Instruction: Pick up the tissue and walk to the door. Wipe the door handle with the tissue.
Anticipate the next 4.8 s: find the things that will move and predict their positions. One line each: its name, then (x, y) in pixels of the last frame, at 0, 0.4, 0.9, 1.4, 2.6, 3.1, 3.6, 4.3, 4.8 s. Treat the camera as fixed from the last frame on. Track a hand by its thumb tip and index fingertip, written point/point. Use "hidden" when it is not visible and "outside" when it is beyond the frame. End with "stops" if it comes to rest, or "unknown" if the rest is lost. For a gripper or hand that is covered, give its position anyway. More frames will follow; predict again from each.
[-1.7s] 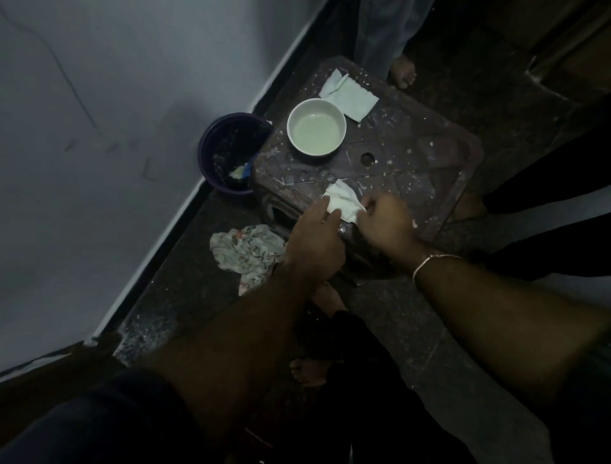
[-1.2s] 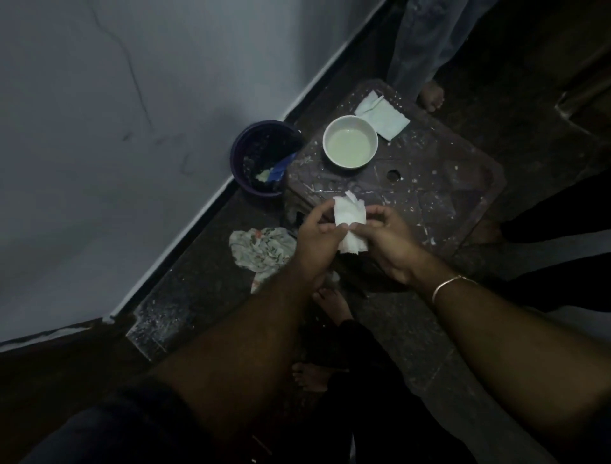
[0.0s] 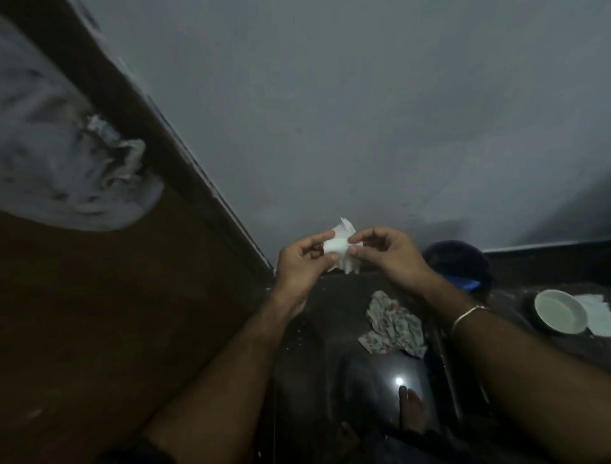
white tissue: (342, 245) (274, 236) (215, 207) (179, 170) (170, 169) (122, 134) (116, 165) (118, 170) (125, 167)
left hand: (336, 259)/(331, 237) (276, 252)/(266, 224) (203, 206)/(204, 203) (165, 166)/(167, 162) (126, 186)/(127, 179) (122, 178)/(121, 170) (130, 181)/(126, 176) (129, 188)/(123, 174) (127, 183)/(127, 170)
right hand: (350, 252)/(351, 242) (284, 249)/(276, 223) (222, 196)/(217, 195) (175, 166)/(171, 168) (173, 166)/(168, 162) (132, 138)/(126, 127) (138, 170)/(127, 170) (138, 177)/(125, 174) (132, 180)/(127, 169)

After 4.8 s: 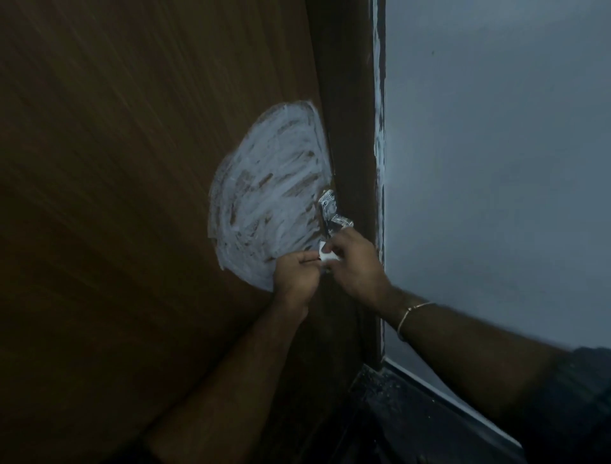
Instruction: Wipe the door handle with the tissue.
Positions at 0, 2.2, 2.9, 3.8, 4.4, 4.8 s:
white tissue: (327, 253) (335, 250) (341, 220) (335, 219) (346, 226) (350, 232)
left hand: (321, 265)/(327, 255) (319, 252)/(319, 258) stops
right hand: (326, 264)/(327, 253) (339, 244)/(332, 243) (354, 230)/(342, 218) (340, 231)/(333, 223) (345, 236)/(339, 223) (351, 232)/(348, 221)

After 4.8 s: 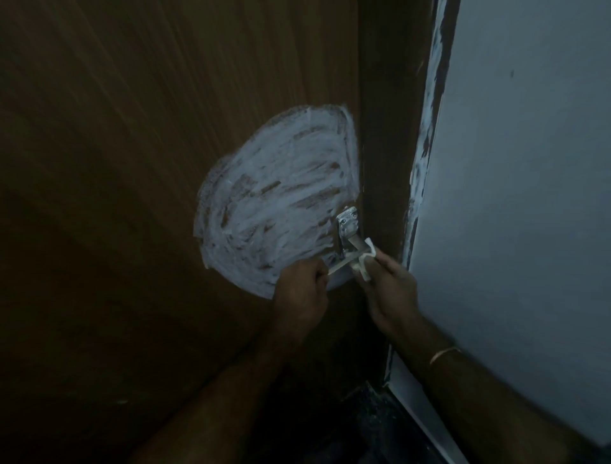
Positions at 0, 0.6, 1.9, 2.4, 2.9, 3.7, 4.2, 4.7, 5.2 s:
white tissue: (367, 258) (359, 262) (349, 261) (325, 280) (320, 285) (313, 283) (309, 292) (318, 288) (323, 306)
left hand: (325, 273)/(329, 273) (323, 272)/(328, 272) (319, 282)/(330, 276) (319, 285)/(333, 273) (312, 276)/(320, 277) (315, 278)/(310, 282) (304, 277)/(309, 286) (296, 271)/(302, 278) (300, 268)/(301, 277)
right hand: (367, 259)/(368, 245) (360, 259)/(351, 250) (352, 260)/(347, 252) (329, 276)/(325, 269) (329, 281)/(328, 272) (308, 289)/(312, 272) (311, 296)/(311, 285) (337, 260)/(318, 269) (327, 295)/(320, 290)

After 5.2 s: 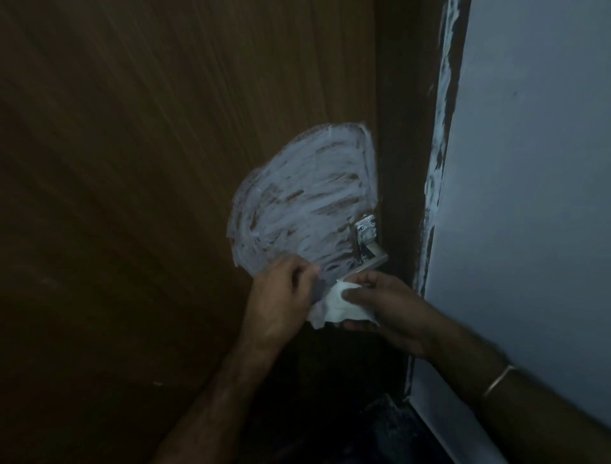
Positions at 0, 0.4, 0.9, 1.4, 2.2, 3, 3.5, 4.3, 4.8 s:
white tissue: (340, 304) (341, 307) (375, 306) (366, 260) hidden (388, 253) (374, 226) (355, 224) (367, 229)
left hand: (319, 268)/(320, 276) (340, 298)/(341, 288) (351, 294)/(343, 289) (338, 278)/(345, 277) stops
right hand: (343, 294)/(338, 290) (341, 300)/(351, 285) (376, 311)/(375, 302) (359, 275)/(364, 266) (369, 276)/(374, 267) (391, 261)/(393, 244) (375, 233)/(381, 211) (366, 248)/(356, 235) (375, 235)/(367, 231)

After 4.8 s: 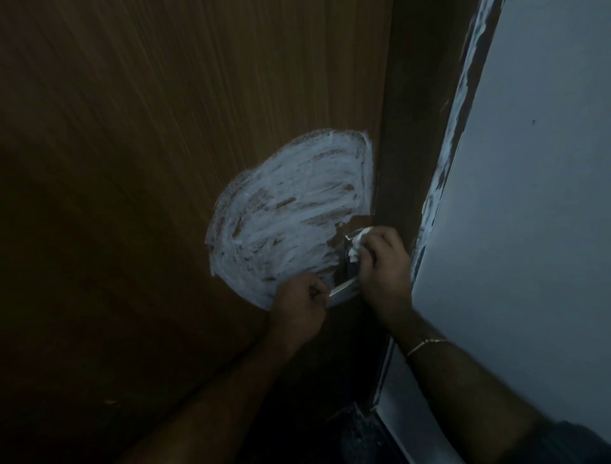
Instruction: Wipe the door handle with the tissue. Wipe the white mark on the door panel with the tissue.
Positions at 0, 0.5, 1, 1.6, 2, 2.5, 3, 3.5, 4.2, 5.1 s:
white tissue: (357, 244) (339, 255) (357, 227) (361, 239) (354, 250) (336, 269) (339, 275) (368, 295) (365, 288) (346, 241)
left hand: (325, 295)/(331, 294) (322, 292)/(328, 290) (327, 295)/(332, 296) (325, 292)/(332, 292) (325, 291)/(332, 292) (325, 268)/(321, 256) (334, 277)/(338, 269) (333, 292)/(338, 278) (342, 291)/(345, 297) (348, 293)/(343, 295)
right hand: (365, 250)/(357, 246) (343, 277)/(338, 261) (368, 246)/(358, 232) (366, 251)/(359, 245) (361, 258)/(352, 253) (350, 276)/(343, 267) (353, 275)/(350, 254) (364, 291)/(371, 297) (370, 285)/(365, 285) (345, 256)/(344, 239)

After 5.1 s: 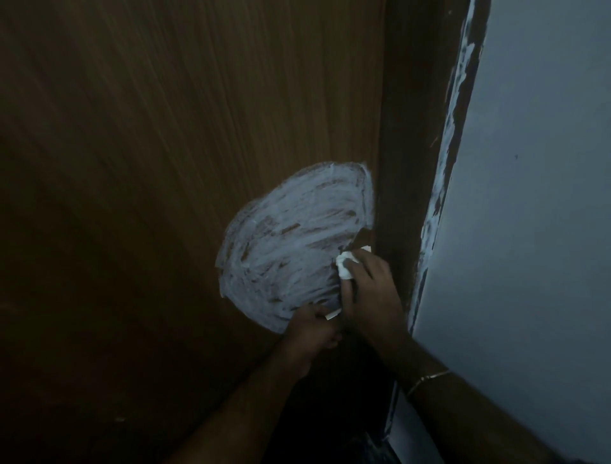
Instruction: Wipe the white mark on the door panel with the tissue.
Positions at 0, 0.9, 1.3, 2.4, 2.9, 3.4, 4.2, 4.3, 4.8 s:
white tissue: (348, 263) (357, 244) (363, 244) (365, 224) (365, 198) (365, 192) (362, 158) (343, 172) (343, 175)
left hand: (352, 315)/(347, 317) (332, 319)/(344, 326) (330, 318)/(343, 327) (331, 312)/(337, 326) (330, 307)/(327, 317) (330, 307)/(328, 315) (326, 306)/(328, 310) (325, 298)/(326, 303) (296, 238)/(292, 225)
right hand: (348, 278)/(347, 261) (345, 255)/(359, 234) (335, 257)/(369, 230) (342, 253)/(367, 212) (343, 231)/(366, 191) (339, 218)/(366, 178) (333, 190)/(360, 149) (330, 204)/(342, 166) (343, 188)/(340, 173)

